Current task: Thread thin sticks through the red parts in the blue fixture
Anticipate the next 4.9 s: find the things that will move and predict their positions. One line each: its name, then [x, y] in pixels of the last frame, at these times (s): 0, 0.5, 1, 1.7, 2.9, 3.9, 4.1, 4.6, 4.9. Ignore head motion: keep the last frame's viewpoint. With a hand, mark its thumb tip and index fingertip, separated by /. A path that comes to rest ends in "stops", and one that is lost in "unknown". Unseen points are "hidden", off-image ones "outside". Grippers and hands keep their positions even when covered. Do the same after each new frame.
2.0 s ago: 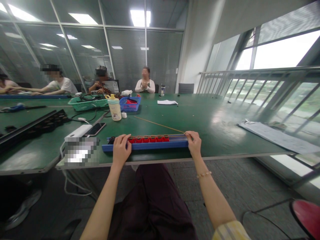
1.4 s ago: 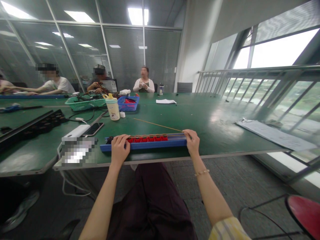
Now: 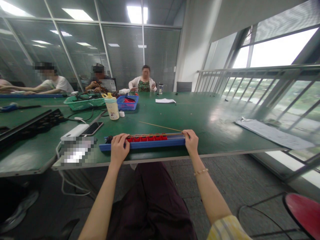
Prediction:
thin brass-colored stick: [165, 127] [165, 124] [165, 124] [155, 133] stops

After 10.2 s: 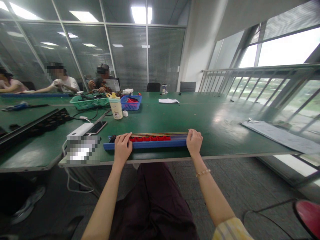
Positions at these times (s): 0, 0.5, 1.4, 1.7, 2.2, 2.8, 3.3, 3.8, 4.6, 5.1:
thin brass-colored stick: [159, 133] [159, 133] [158, 133] [159, 133] [160, 133] [160, 132] [161, 132] [169, 128] [181, 130] [182, 130]
right hand: [191, 132]/[188, 131] [188, 132]/[185, 131] [188, 132]/[184, 132] [189, 131]/[185, 132] [191, 131]/[187, 132] [191, 132]/[187, 130] [191, 132]/[187, 131] [196, 131]/[192, 131] [204, 137]/[201, 133] [203, 138]/[203, 133]

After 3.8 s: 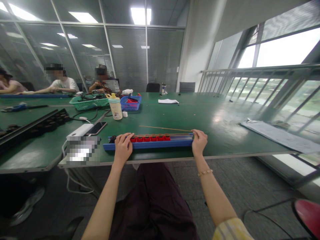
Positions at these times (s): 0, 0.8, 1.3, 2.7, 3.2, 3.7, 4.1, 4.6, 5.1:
thin brass-colored stick: [169, 129] [181, 130] stops
right hand: [196, 131]/[192, 131] [203, 137]/[201, 133] [203, 138]/[202, 133] [192, 131]/[191, 129] [181, 136]/[179, 133] [185, 134]/[182, 133] [190, 132]/[188, 134] stops

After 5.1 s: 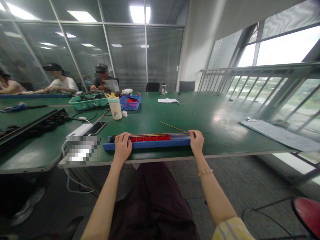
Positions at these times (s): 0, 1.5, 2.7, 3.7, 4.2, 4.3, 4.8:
thin brass-colored stick: [160, 134] [167, 136] [181, 130] [172, 135] [169, 136] [169, 136] [166, 137]
right hand: [191, 131]/[188, 133] [204, 131]/[201, 134] [209, 134]/[207, 136] [201, 135]/[202, 134] [200, 134]/[198, 134] [200, 132]/[197, 134] [190, 132]/[190, 136]

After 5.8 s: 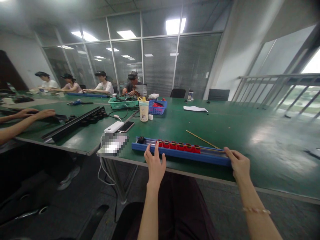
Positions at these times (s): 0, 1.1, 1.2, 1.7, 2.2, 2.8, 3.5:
right hand: [224, 148]/[224, 151] [225, 147]/[225, 152] [226, 147]/[225, 152] [230, 147]/[229, 153] [231, 147]/[228, 153] [227, 148]/[227, 153] [238, 149]/[237, 154]

